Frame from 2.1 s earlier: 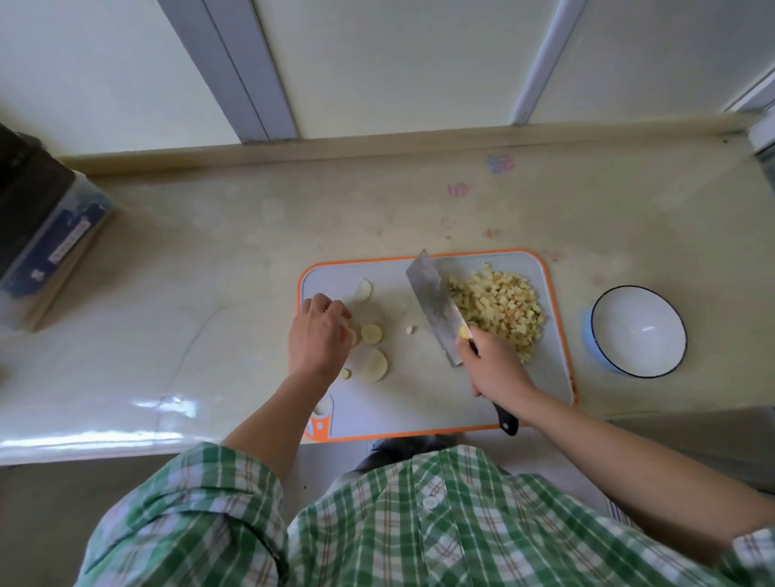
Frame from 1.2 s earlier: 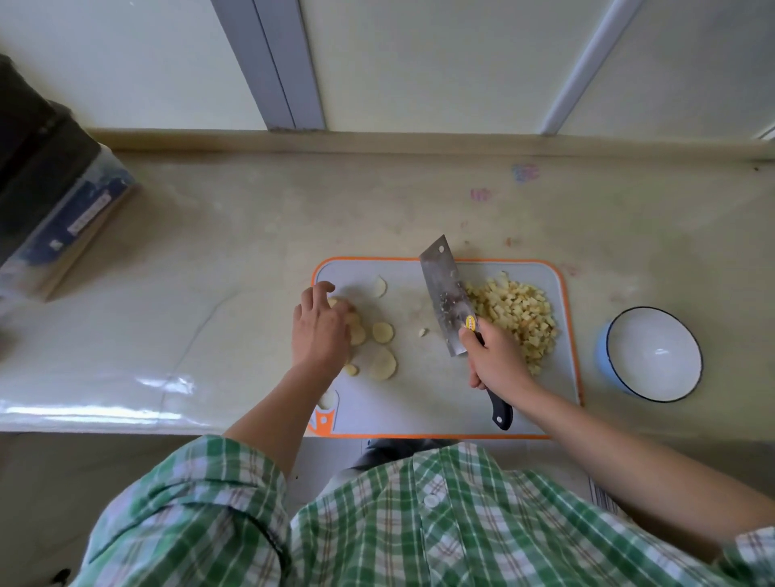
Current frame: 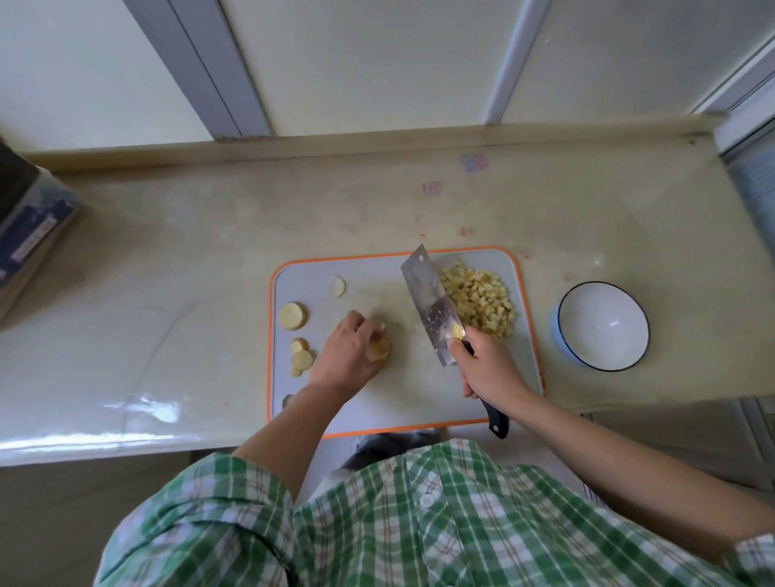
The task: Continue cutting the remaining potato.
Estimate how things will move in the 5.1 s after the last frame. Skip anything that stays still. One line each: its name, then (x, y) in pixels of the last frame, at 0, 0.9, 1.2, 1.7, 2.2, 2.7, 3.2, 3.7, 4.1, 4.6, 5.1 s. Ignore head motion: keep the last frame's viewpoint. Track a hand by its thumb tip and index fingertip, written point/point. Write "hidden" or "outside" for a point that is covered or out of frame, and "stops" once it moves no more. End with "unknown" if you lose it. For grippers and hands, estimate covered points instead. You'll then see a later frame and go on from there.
steel cleaver with black handle: (438, 311) (455, 308) (447, 305) (448, 314) (425, 330) (424, 325) (406, 338) (427, 330) (428, 325) (438, 317) (423, 327)
stack of potato slices: (378, 347) (389, 352) (389, 352) (386, 348) (385, 348) (389, 346) (387, 348) (398, 340) (396, 344) (393, 324) (397, 332)
small potato end piece: hidden hidden hidden hidden hidden (357, 329) (325, 329) stops
left hand: (379, 364)/(373, 332) (392, 318)/(392, 313) (382, 320)/(381, 313) (400, 356)/(373, 331) (389, 354)/(383, 342) (365, 339)/(355, 327) (389, 358)/(373, 346) (396, 350)/(387, 332) (398, 348)/(385, 333) (402, 326)/(387, 324) (390, 328)/(384, 328)
right hand: (452, 336)/(462, 356) (471, 334)/(479, 355) (464, 333)/(475, 351) (464, 337)/(475, 357) (446, 353)/(465, 368) (447, 347)/(464, 364) (432, 360)/(451, 375) (449, 357)/(466, 370) (449, 349)/(465, 363) (456, 342)/(475, 360) (448, 355)/(468, 370)

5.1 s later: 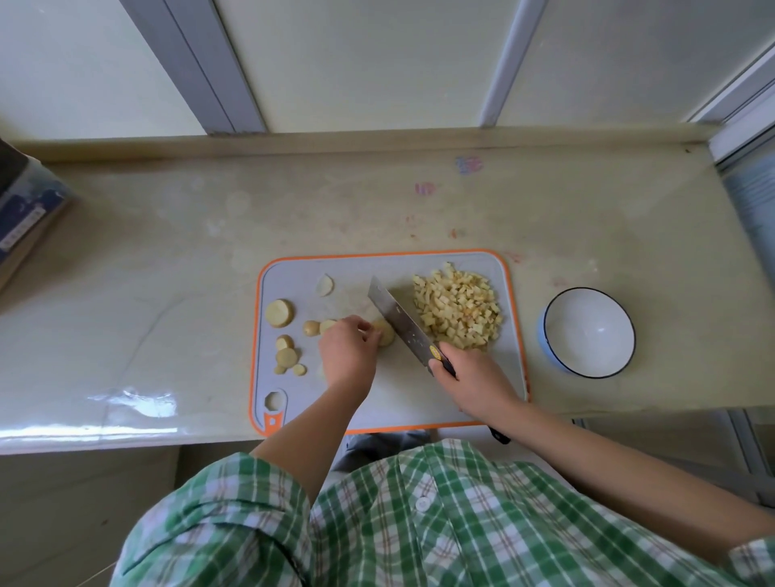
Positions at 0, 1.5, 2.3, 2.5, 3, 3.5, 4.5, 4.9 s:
steel cleaver with black handle: (408, 328) (404, 327) (403, 327) (397, 325) (399, 321) (393, 328) (447, 283) (430, 303)
stack of potato slices: (383, 333) (395, 342) (394, 343) (392, 343) (392, 343) (390, 345) (400, 342) (397, 335)
left hand: (376, 328)/(371, 328) (388, 337)/(385, 340) (385, 337)/(386, 339) (384, 338)/(386, 340) (380, 340)/(383, 340) (377, 343)/(382, 347) (382, 350)/(411, 320) (376, 348)/(385, 340)
right hand: (433, 357)/(451, 372) (428, 355)/(435, 365) (428, 352)/(437, 365) (420, 355)/(430, 364) (422, 347)/(430, 358) (416, 359)/(422, 366) (463, 318)/(473, 338) (449, 336)/(460, 355)

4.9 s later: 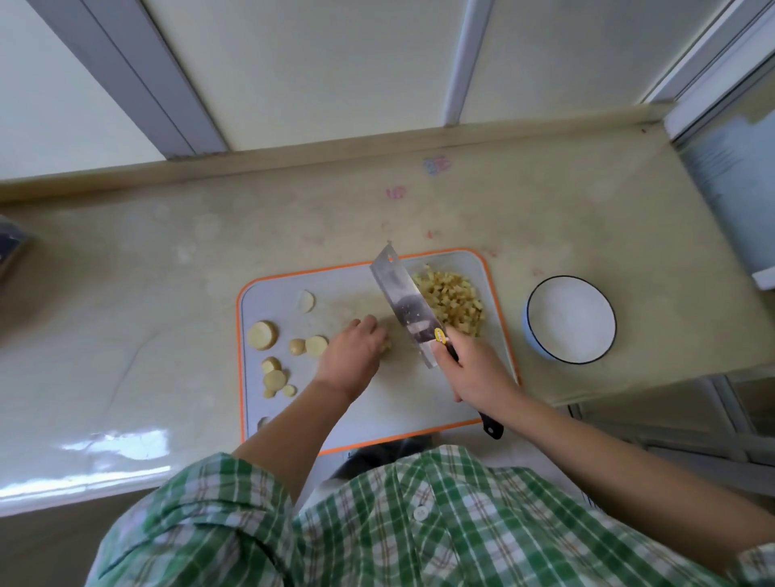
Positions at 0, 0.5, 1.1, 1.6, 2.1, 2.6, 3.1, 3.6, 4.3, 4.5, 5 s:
steel cleaver with black handle: (413, 309) (394, 328) (391, 329) (389, 322) (382, 324) (383, 325) (379, 324) (377, 322) (376, 313) (374, 313) (367, 323)
stack of potato slices: (384, 344) (370, 343) (374, 344) (372, 344) (373, 344) (373, 346) (373, 346) (369, 347) (370, 349) stops
left hand: (364, 358)/(373, 349) (379, 350)/(361, 325) (372, 352)/(370, 342) (377, 350)/(372, 348) (365, 351)/(367, 348) (366, 349)/(369, 343) (366, 346)/(369, 342) (365, 347)/(363, 337) (367, 347)/(366, 342) (362, 344)/(365, 340) (360, 345)/(360, 344)
right hand: (436, 340)/(449, 357) (416, 356)/(431, 371) (411, 362)/(422, 376) (407, 356)/(413, 368) (398, 358)/(405, 369) (398, 358)/(402, 366) (394, 356)/(399, 360) (393, 354)/(398, 365) (389, 344)/(394, 351) (390, 346)/(394, 356) (383, 358)/(388, 365)

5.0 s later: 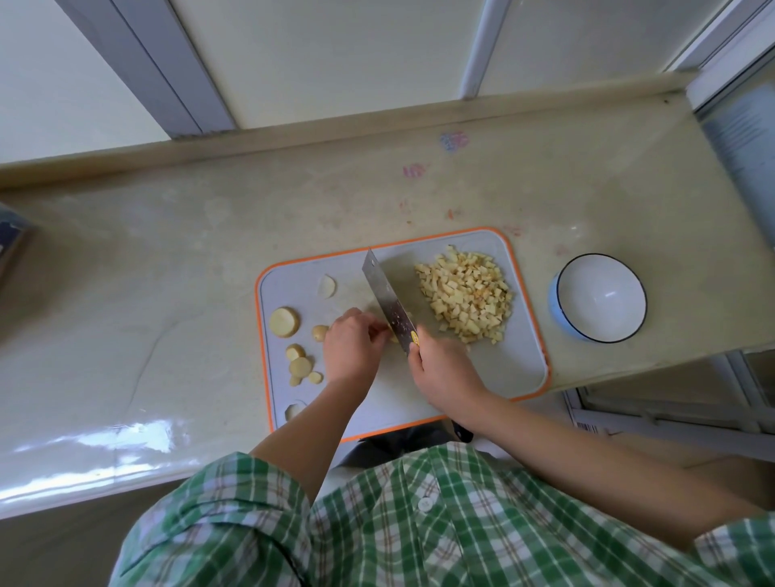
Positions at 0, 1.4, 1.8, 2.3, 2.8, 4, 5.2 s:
steel cleaver with black handle: (394, 307) (387, 313) (392, 314) (385, 315) (397, 321) (471, 263) (410, 305)
stack of potato slices: (394, 338) (384, 336) (385, 332) (408, 319) (414, 319) hidden hidden
left hand: (385, 330)/(385, 329) (373, 336)/(367, 338) (372, 336)/(370, 331) (374, 334)/(370, 334) (350, 334)/(349, 327) (448, 275)/(457, 299) (389, 308)/(403, 319)
right hand: (411, 342)/(417, 349) (408, 346)/(410, 347) (414, 349)/(423, 359) (406, 347)/(408, 346) (417, 347)/(419, 359) (478, 305)/(484, 310) (441, 301)/(415, 268)

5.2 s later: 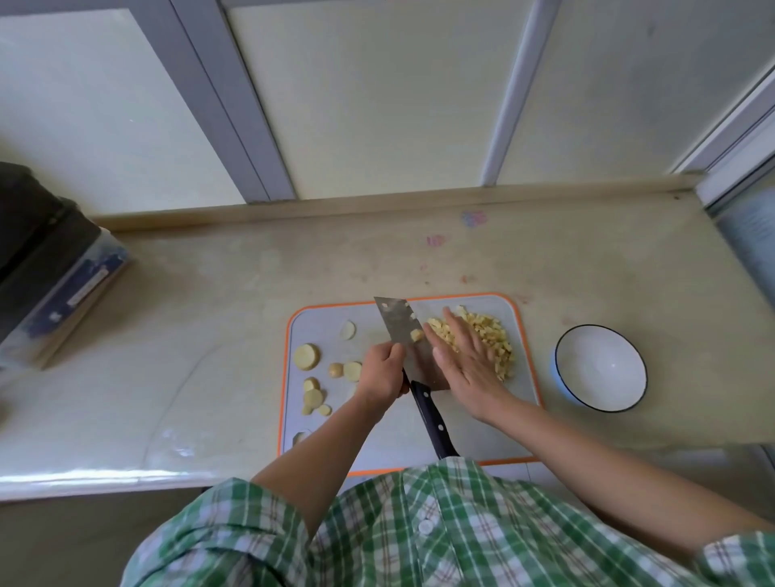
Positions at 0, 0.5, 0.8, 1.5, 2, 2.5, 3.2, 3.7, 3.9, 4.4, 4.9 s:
steel cleaver with black handle: (414, 351) (403, 346) (402, 353) (387, 345) (443, 353) (436, 348) (406, 341) (420, 342) (423, 354) (414, 358) (408, 361)
thick round potato slice stack: (306, 356) (306, 356) (306, 356) (306, 356) (306, 356) (306, 356) (310, 359) (400, 375) (401, 378) stops
left hand: (396, 352)/(406, 362) (396, 349)/(401, 367) (387, 351)/(382, 369) (386, 347)/(393, 369) (375, 380)/(390, 370) (315, 381)/(319, 370) (297, 367)/(309, 347) (395, 373)/(396, 367) (391, 378)/(390, 372) stops
right hand: (437, 347)/(422, 318) (405, 336)/(403, 309) (411, 329)/(412, 303) (397, 400)/(389, 357) (451, 388)/(450, 381) (445, 386)/(444, 389) (418, 374)/(420, 380) (434, 380)/(436, 385) (443, 397)/(449, 400) (435, 390)/(444, 398) (432, 396)/(439, 402)

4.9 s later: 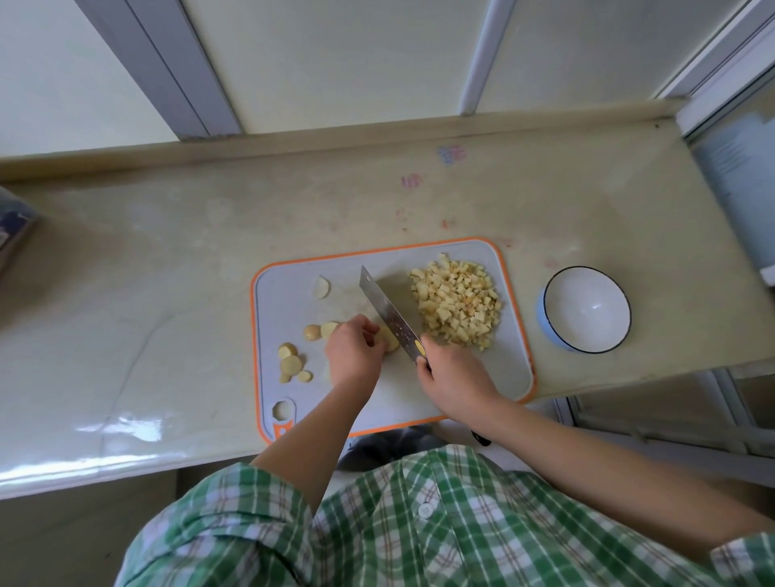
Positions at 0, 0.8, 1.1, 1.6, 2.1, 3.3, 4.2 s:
steel cleaver with black handle: (394, 318) (392, 314) (387, 318) (394, 310) (386, 324) (378, 326) (390, 323)
left hand: (378, 340)/(377, 333) (374, 337)/(372, 335) (372, 338)/(372, 336) (373, 342)/(373, 338) (372, 339)/(373, 342) (368, 344)/(373, 345) (358, 293)/(374, 322)
right hand: (421, 353)/(429, 359) (417, 347)/(427, 354) (414, 353)/(421, 357) (412, 343)/(419, 353) (414, 358)/(423, 364) (405, 360)/(413, 365) (417, 358)/(408, 339)

